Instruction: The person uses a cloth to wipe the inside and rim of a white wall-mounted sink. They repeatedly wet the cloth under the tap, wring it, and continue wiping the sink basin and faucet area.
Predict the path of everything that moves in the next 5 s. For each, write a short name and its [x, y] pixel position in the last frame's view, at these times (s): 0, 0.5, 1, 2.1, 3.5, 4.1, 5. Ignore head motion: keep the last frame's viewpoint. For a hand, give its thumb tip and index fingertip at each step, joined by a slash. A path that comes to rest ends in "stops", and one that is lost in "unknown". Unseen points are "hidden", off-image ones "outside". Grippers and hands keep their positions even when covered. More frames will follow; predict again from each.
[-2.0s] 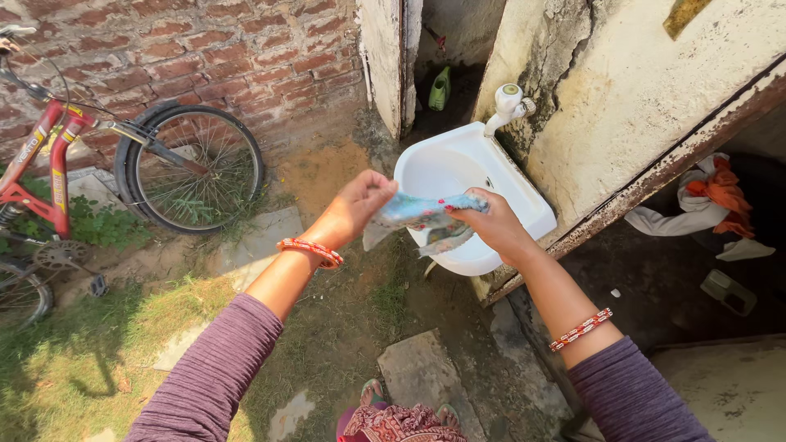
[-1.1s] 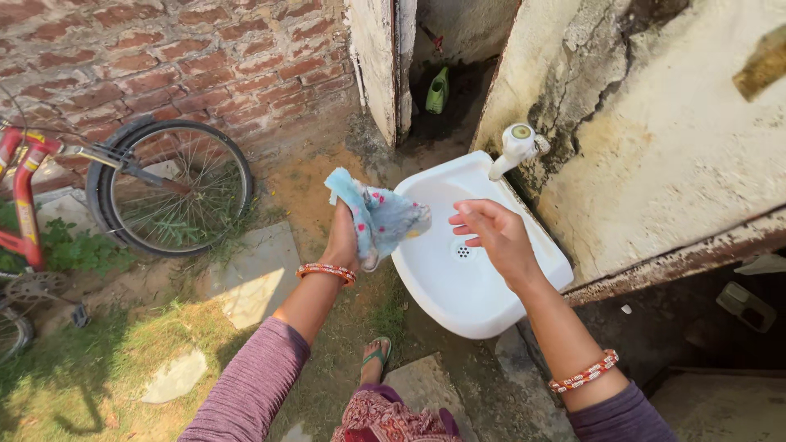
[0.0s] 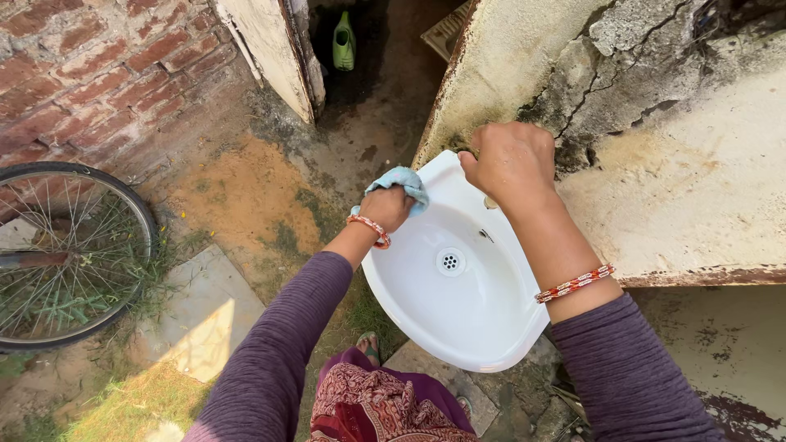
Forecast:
light blue floral cloth: [400, 185] [419, 170] [348, 262] [376, 204] [413, 164] [368, 204] [364, 221]
left hand: [411, 198]/[400, 202] [431, 179]/[418, 194] [334, 239]/[355, 243] [379, 210]/[381, 220] [420, 179]/[415, 185] [378, 207]/[373, 219] [368, 209]/[377, 226]
right hand: [463, 159]/[481, 149] [463, 162]/[483, 149] [461, 160]/[484, 146] [453, 156]/[480, 149] [437, 196]/[428, 182] stops

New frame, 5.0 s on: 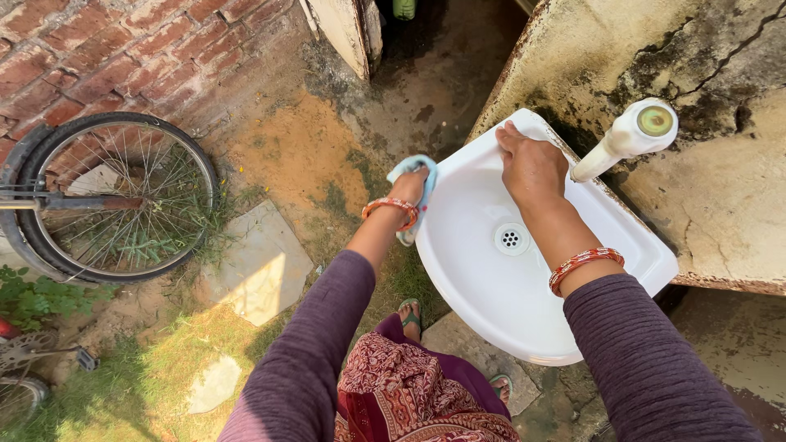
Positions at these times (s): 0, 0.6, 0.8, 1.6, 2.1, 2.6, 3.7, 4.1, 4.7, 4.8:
light blue floral cloth: [418, 182] [405, 201] [427, 272] [434, 209] [447, 165] [454, 159] [421, 250] [508, 209] [553, 232] [555, 231]
white tap knob with green cap: [650, 124] [650, 124] [650, 124] [650, 124] [650, 124] [650, 124] [650, 124] [650, 124] [662, 114] [666, 113]
left hand: [423, 169]/[431, 189] [413, 196]/[421, 212] [414, 245]/[430, 254] [449, 239]/[435, 227] [411, 230]/[392, 208] [435, 244]/[410, 233] [343, 226]/[320, 211] [522, 149]/[513, 73] [674, 144]/[668, 120] [678, 140]/[668, 118]
right hand: [508, 154]/[500, 134] [511, 155]/[502, 134] [507, 160]/[500, 133] [468, 196]/[426, 207] [443, 206]/[438, 186] [448, 157]/[458, 140] [396, 264]/[408, 258] [537, 178]/[523, 185] [542, 223]/[544, 208] [539, 220]/[545, 207]

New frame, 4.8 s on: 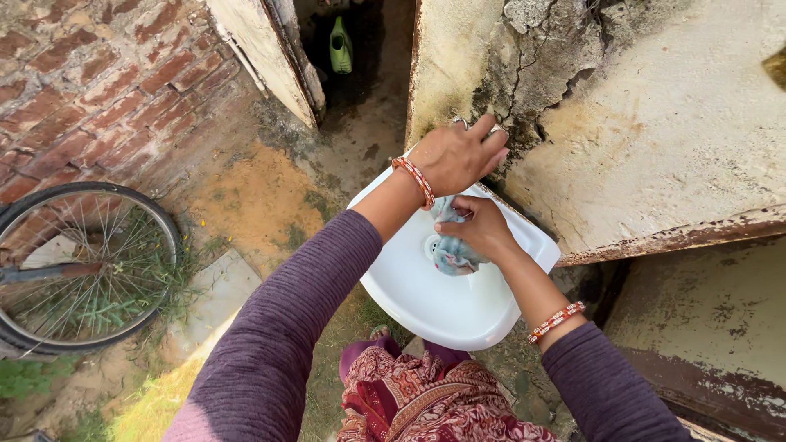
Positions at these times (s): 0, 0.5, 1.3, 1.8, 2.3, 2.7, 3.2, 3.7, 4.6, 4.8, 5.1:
light blue floral cloth: [453, 239] [454, 240] [456, 220] [443, 216] [436, 213] [450, 206] [448, 202] [445, 216] [436, 224] [438, 224] [432, 211]
left hand: [503, 157]/[496, 142] [504, 142]/[484, 132] [417, 167]/[414, 184] [418, 175]/[400, 175] [408, 180]/[405, 184] [422, 195]/[426, 224] [418, 188]/[429, 197] [418, 193]/[447, 209] [423, 194]/[431, 213] [422, 200]/[425, 219] [407, 197]/[416, 207]
right hand: [438, 232]/[444, 221] [442, 219]/[449, 192] [460, 211]/[463, 199] [461, 186]/[447, 177] [444, 186]/[442, 180] [465, 163]/[450, 171] [465, 161]/[450, 173] [462, 173]/[455, 176] [431, 187]/[426, 192] [434, 189]/[441, 195] [437, 203]/[450, 202]

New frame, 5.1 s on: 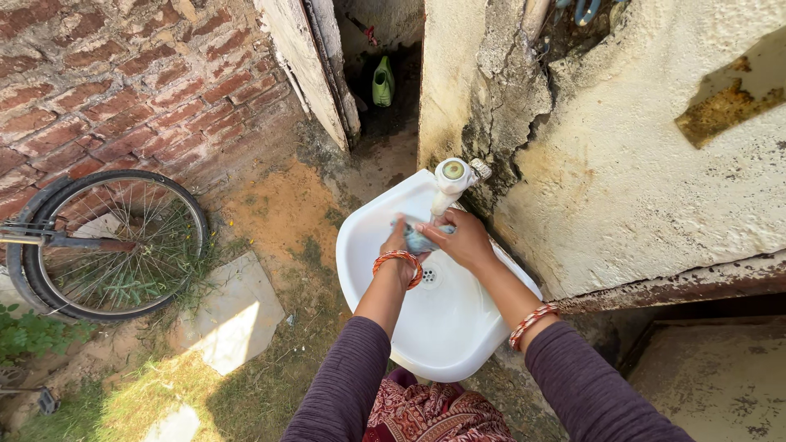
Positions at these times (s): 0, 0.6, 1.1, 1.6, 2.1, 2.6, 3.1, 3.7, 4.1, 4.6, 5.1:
light blue floral cloth: [420, 237] [432, 231] [434, 248] [431, 246] [440, 244] [432, 251] [438, 237] [450, 223] [439, 226] [443, 225] [437, 232]
left hand: [401, 220]/[410, 232] [431, 237]/[432, 224] [412, 221]/[419, 242] [393, 226]/[389, 245] [417, 225]/[422, 235] [408, 216]/[426, 236] [424, 216]/[432, 228] [430, 193]/[438, 209] [427, 193]/[439, 207] [426, 189]/[432, 202] [417, 200]/[426, 213]
right hand: [419, 228]/[435, 230] [454, 217]/[447, 223] [428, 212]/[433, 209] [454, 203]/[447, 200] [448, 209]/[433, 214] [422, 209]/[424, 219] [443, 201]/[431, 208] [448, 201]/[453, 183] [456, 195]/[439, 157] [433, 168]/[451, 149] [428, 159]/[449, 151]

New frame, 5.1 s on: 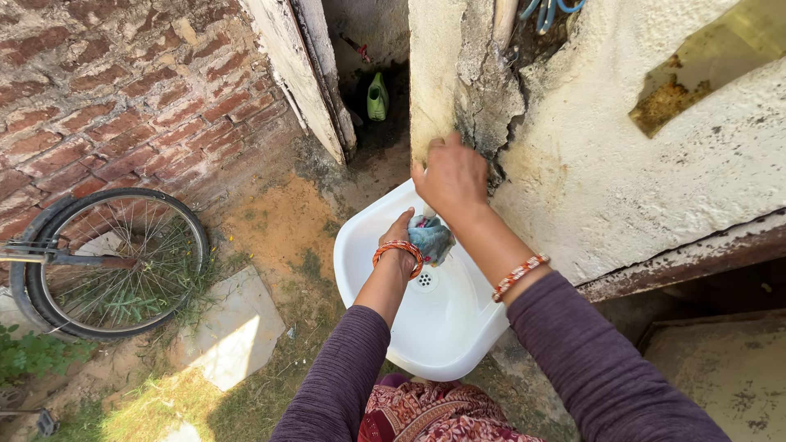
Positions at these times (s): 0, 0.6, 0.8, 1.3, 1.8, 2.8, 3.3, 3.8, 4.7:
light blue floral cloth: [430, 238] [422, 248] [421, 249] [430, 250] [421, 256] [388, 207] [389, 190] [379, 224] hidden
left hand: [410, 208]/[420, 221] [402, 234]/[412, 243] [407, 235]/[396, 240] [440, 267]/[447, 268] [438, 296]/[434, 294] [365, 196]/[374, 226] [380, 146]/[387, 165] [405, 294]/[396, 267] [414, 298]/[411, 294]
right hand: [417, 167]/[437, 159] [407, 234]/[414, 232] [424, 230]/[430, 233] [410, 217]/[397, 227] [384, 248]/[385, 261] [380, 181]/[391, 183] [421, 167]/[407, 168] [345, 187]/[332, 201] [367, 242]/[371, 238]

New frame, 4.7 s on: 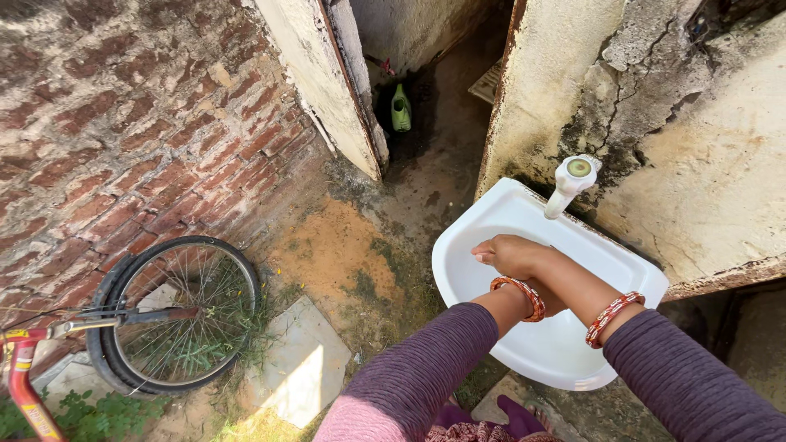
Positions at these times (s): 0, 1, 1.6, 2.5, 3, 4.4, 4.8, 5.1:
light blue floral cloth: hidden [558, 316] [473, 349] [417, 361] [419, 330] [448, 324] [440, 333] [436, 349]
left hand: [533, 307]/[528, 303] [585, 341]/[582, 316] [479, 369]/[456, 348] [420, 367]/[389, 352] [408, 328]/[405, 321] [432, 329]/[421, 321] [428, 320]/[429, 324] [432, 308]/[437, 304]
right hand: [478, 258]/[475, 253] [550, 280]/[531, 297] [495, 328]/[483, 334] [425, 352]/[424, 352] [432, 326]/[428, 319] [447, 303]/[448, 304] [450, 307]/[447, 298] [452, 324]/[439, 317]

